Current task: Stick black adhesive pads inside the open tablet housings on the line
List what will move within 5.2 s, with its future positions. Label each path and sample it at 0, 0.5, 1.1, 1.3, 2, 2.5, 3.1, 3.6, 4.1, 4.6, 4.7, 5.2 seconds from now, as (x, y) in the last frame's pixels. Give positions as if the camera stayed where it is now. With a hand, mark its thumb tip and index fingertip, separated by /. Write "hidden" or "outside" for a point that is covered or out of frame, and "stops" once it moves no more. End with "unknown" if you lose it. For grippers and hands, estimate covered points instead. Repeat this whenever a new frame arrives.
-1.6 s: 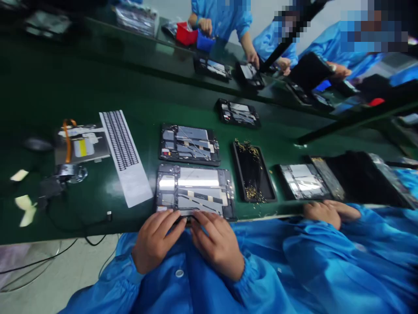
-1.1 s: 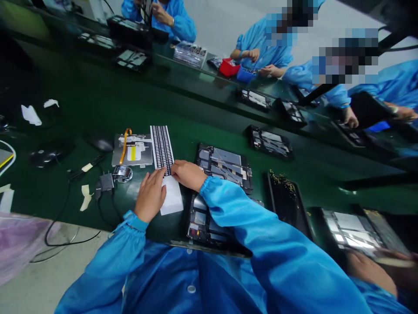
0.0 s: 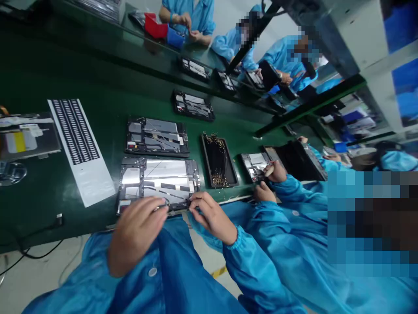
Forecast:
open black tablet housing: (159, 186) (159, 186) (159, 186) (159, 186) (159, 186) (159, 186) (161, 185) (161, 135) (157, 139) stops
open black tablet housing: (194, 105) (194, 105) (194, 105) (194, 105) (194, 105) (194, 105) (194, 105) (194, 105) (144, 87) (145, 83) (155, 96) (166, 192)
left hand: (159, 216)/(166, 208) (176, 215)/(183, 209) (179, 210)/(185, 207) (183, 209)/(185, 207) (186, 205)/(186, 206) (185, 207)/(185, 206) (136, 203)/(119, 181) (127, 142)/(123, 128) (119, 92)/(111, 88) (107, 86)/(99, 75) (106, 104)/(95, 85) (119, 228)/(118, 209)
right hand: (194, 208)/(191, 209) (189, 205)/(186, 207) (192, 206)/(189, 207) (195, 207)/(193, 205) (194, 205)/(192, 205) (194, 210)/(187, 204) (203, 197)/(196, 187) (197, 144)/(188, 147) (169, 98)/(171, 99) unknown

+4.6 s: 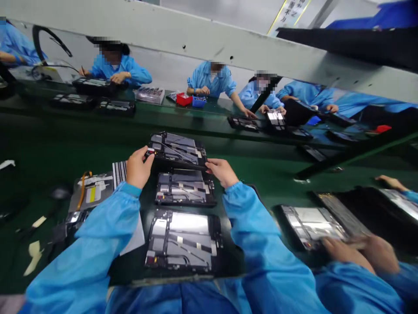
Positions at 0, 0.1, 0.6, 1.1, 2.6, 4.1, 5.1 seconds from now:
open black tablet housing: (178, 150) (184, 164) (191, 250) (188, 242) stops
left hand: (153, 156)/(149, 149) (151, 176)/(146, 163) (148, 283)/(149, 262) (123, 227)/(121, 204) (169, 289)/(177, 281) (179, 277)/(181, 278) (175, 279)/(181, 277)

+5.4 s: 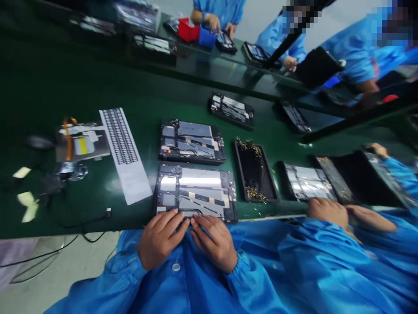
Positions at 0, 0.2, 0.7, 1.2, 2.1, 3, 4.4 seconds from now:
left hand: (181, 232)/(190, 225) (161, 217)/(167, 203) (123, 180)/(118, 161) (156, 203)/(160, 191) (208, 226)/(216, 219) (223, 219)/(220, 217) (159, 205)/(146, 184)
right hand: (194, 233)/(191, 224) (180, 217)/(174, 207) (124, 163)/(126, 167) (232, 218)/(230, 220) (224, 219)/(221, 220) (228, 220)/(226, 217) (239, 209)/(231, 193)

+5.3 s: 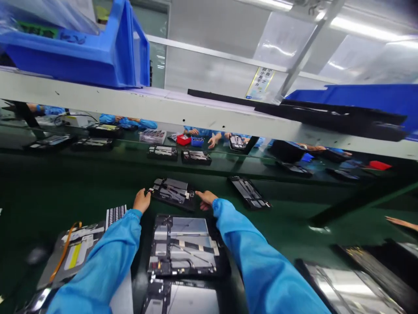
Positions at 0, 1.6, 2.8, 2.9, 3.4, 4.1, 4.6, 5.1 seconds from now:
open black tablet housing: (173, 193) outside stops
left hand: (153, 187)/(148, 184) (162, 271)/(155, 232) (106, 311)/(107, 267) (106, 312)/(109, 267) outside outside outside outside
right hand: (194, 192)/(196, 193) (224, 254)/(219, 250) (114, 275)/(113, 279) (116, 272)/(114, 277) outside outside outside outside

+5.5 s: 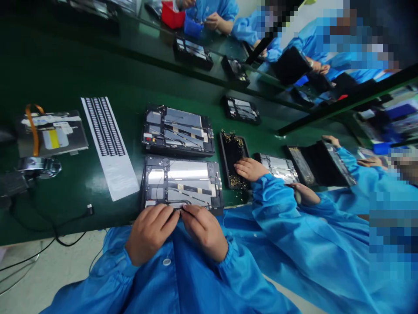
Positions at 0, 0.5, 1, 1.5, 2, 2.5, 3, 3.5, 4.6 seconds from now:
left hand: (173, 220)/(179, 215) (120, 184)/(118, 167) (116, 180)/(117, 164) (119, 175)/(117, 162) (202, 219)/(207, 213) (202, 215)/(207, 211) (205, 210)/(208, 208) stops
right hand: (186, 222)/(178, 216) (128, 165)/(129, 166) (118, 157)/(121, 158) (162, 169)/(159, 172) (215, 210)/(212, 212) (212, 209)/(209, 209) (216, 209)/(212, 209) (217, 209)/(215, 208) (217, 213)/(210, 208)

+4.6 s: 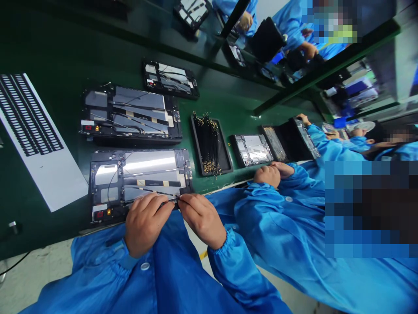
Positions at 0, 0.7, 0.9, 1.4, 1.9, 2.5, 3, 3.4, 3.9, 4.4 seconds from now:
open black tablet housing: (140, 184) (140, 183) (142, 184) (139, 157) (133, 113) (131, 115) (133, 120) stops
open black tablet housing: (170, 79) (170, 79) (170, 79) (170, 79) (170, 79) (170, 79) (170, 79) (108, 62) outside (132, 208)
left hand: (169, 208)/(172, 206) (157, 219)/(169, 204) (105, 210)/(74, 186) (63, 190)/(44, 158) (80, 117)/(65, 101) (80, 117)/(66, 102) (6, 18)/(14, 28) unknown
right hand: (182, 209)/(174, 204) (191, 209)/(186, 196) (196, 190)/(190, 177) (204, 170)/(193, 157) (182, 128)/(178, 120) (165, 134)/(177, 123) (160, 61)/(160, 70) (142, 76)/(144, 82) (173, 27)/(171, 20) unknown

